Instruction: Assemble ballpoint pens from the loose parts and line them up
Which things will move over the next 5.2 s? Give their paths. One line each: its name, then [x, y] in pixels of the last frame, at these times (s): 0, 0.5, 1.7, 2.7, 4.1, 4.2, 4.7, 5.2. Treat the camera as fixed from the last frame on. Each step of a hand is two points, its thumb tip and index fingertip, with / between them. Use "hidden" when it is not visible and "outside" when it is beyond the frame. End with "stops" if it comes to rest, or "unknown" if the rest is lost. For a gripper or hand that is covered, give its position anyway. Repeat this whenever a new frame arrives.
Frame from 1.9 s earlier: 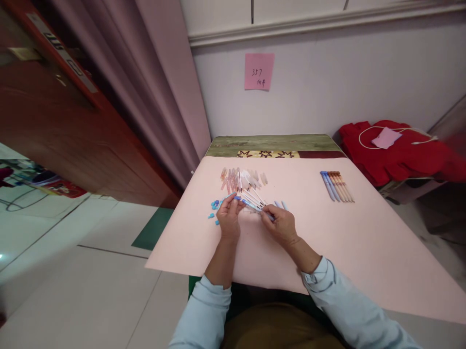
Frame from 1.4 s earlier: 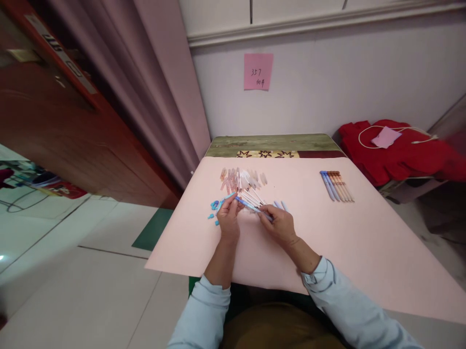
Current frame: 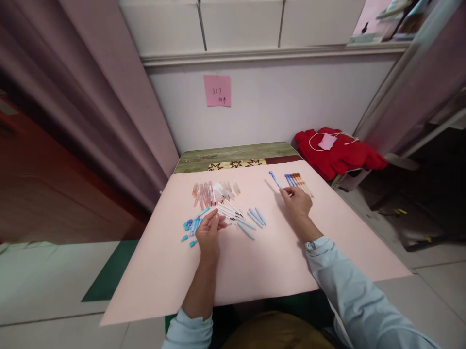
assembled blue ballpoint pen: [277, 184] [288, 183] [289, 188] stops
short blue pen section: hidden hidden hidden hidden [246, 211] [254, 207] [235, 207] [213, 214]
left hand: [218, 216]/[217, 211] [222, 215]/[221, 210] [226, 218]/[225, 216] [193, 232]/[195, 235] [249, 217]/[246, 217] [254, 215]/[252, 215] [239, 213]/[236, 213] [216, 219]/[209, 207]
right hand: [283, 190]/[284, 192] [292, 186]/[294, 185] [258, 208]/[259, 212] [259, 207]/[260, 211] [254, 212]/[252, 212] [254, 211]/[252, 211] [255, 212]/[252, 212] [256, 211]/[255, 214]

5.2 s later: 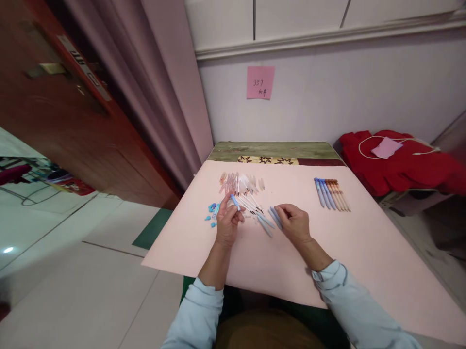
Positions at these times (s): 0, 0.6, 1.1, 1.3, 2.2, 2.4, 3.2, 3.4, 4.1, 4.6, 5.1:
short blue pen section: [234, 202] [231, 204] [230, 206] [231, 205] [232, 207] [233, 207] [233, 205] [235, 205] [243, 209] [233, 205] [236, 205]
left hand: [236, 206]/[232, 194] [231, 207]/[232, 198] [230, 207]/[229, 200] [231, 207]/[230, 200] [232, 207]/[231, 201] [233, 207]/[231, 200] [234, 207]/[233, 200] [236, 207]/[234, 200] [245, 211]/[243, 205] [231, 204]/[232, 202] [234, 205]/[234, 202]
right hand: [278, 208]/[275, 211] [268, 221]/[268, 217] [259, 215]/[260, 217] [258, 214]/[258, 216] [256, 215]/[257, 217] [254, 216]/[256, 219] [257, 216]/[257, 218] [258, 213]/[259, 214] [255, 214]/[253, 214] [261, 209]/[262, 211] [255, 214]/[257, 217]

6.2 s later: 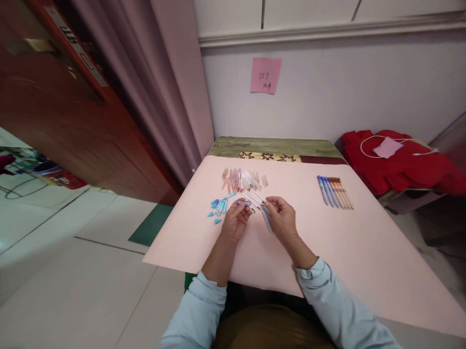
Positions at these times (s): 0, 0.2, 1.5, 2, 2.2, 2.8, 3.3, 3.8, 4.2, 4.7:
short blue pen section: [244, 204] [244, 204] [248, 205] [249, 206] [249, 206] [254, 207] [258, 207] [245, 201] stops
left hand: [244, 204]/[244, 200] [245, 204]/[244, 200] [251, 206]/[248, 201] [251, 207]/[249, 201] [251, 207]/[249, 202] [252, 208]/[251, 205] [255, 210]/[253, 209] [245, 205]/[244, 204] [241, 204]/[240, 204] [242, 204]/[241, 199]
right hand: [267, 203]/[266, 200] [268, 203]/[266, 201] [262, 207]/[262, 205] [259, 210]/[260, 209] [259, 210]/[260, 210] [257, 213]/[258, 206] [259, 211]/[258, 208] [269, 204]/[268, 201] [292, 193]/[289, 194] [280, 208]/[282, 211]

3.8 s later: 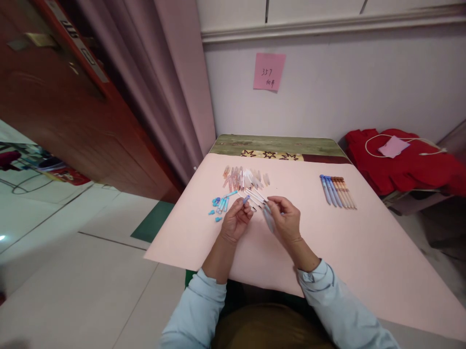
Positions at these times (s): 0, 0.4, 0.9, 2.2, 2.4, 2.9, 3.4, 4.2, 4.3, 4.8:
light blue pen barrel: hidden [285, 213] hidden [278, 206] [278, 204] [289, 203] [286, 206] [273, 204] [270, 206] [269, 205]
right hand: [271, 203]/[269, 200] [294, 192]/[291, 193] [282, 207]/[283, 210] [283, 207]/[283, 210] [286, 205]/[285, 208] [291, 199]/[292, 205] [292, 206]/[293, 211] [277, 204]/[277, 204] [273, 207]/[273, 206] [273, 207]/[271, 207]

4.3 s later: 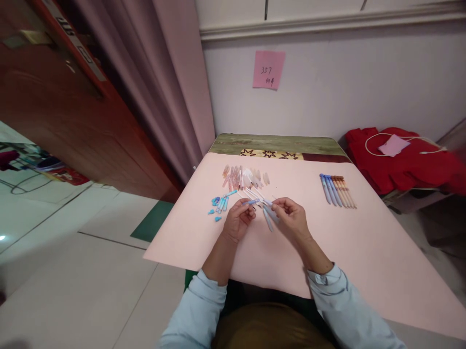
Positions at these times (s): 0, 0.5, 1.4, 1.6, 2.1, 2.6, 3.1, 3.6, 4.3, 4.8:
short blue pen section: [253, 202] [253, 204] [246, 199] [247, 198] [246, 201] [248, 202] [250, 202] [242, 198] stops
light blue pen barrel: [269, 206] [268, 205] [280, 200] [282, 196] [276, 198] [270, 198] [275, 205] [279, 204] [274, 210] [271, 210]
left hand: [250, 205]/[249, 201] [251, 206]/[251, 202] [244, 204]/[242, 202] [245, 204]/[243, 201] [241, 200]/[241, 203] [243, 200]/[245, 199] [246, 200]/[247, 199] [238, 199]/[239, 197] stops
right hand: [273, 206]/[272, 206] [273, 206]/[270, 206] [286, 200]/[281, 199] [285, 199]/[281, 196] [273, 200]/[273, 203] [272, 201]/[273, 203] [271, 208]/[271, 211] [272, 205]/[272, 207] [271, 210]/[270, 215] [269, 212]/[267, 212]

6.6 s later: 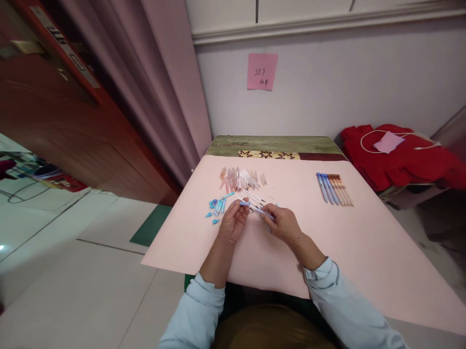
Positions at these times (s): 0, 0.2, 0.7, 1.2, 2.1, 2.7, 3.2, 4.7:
left hand: [240, 202]/[241, 201] [242, 203]/[244, 203] [240, 201]/[242, 201] [242, 202]/[242, 202] [246, 203]/[245, 204] [256, 209]/[256, 208] stops

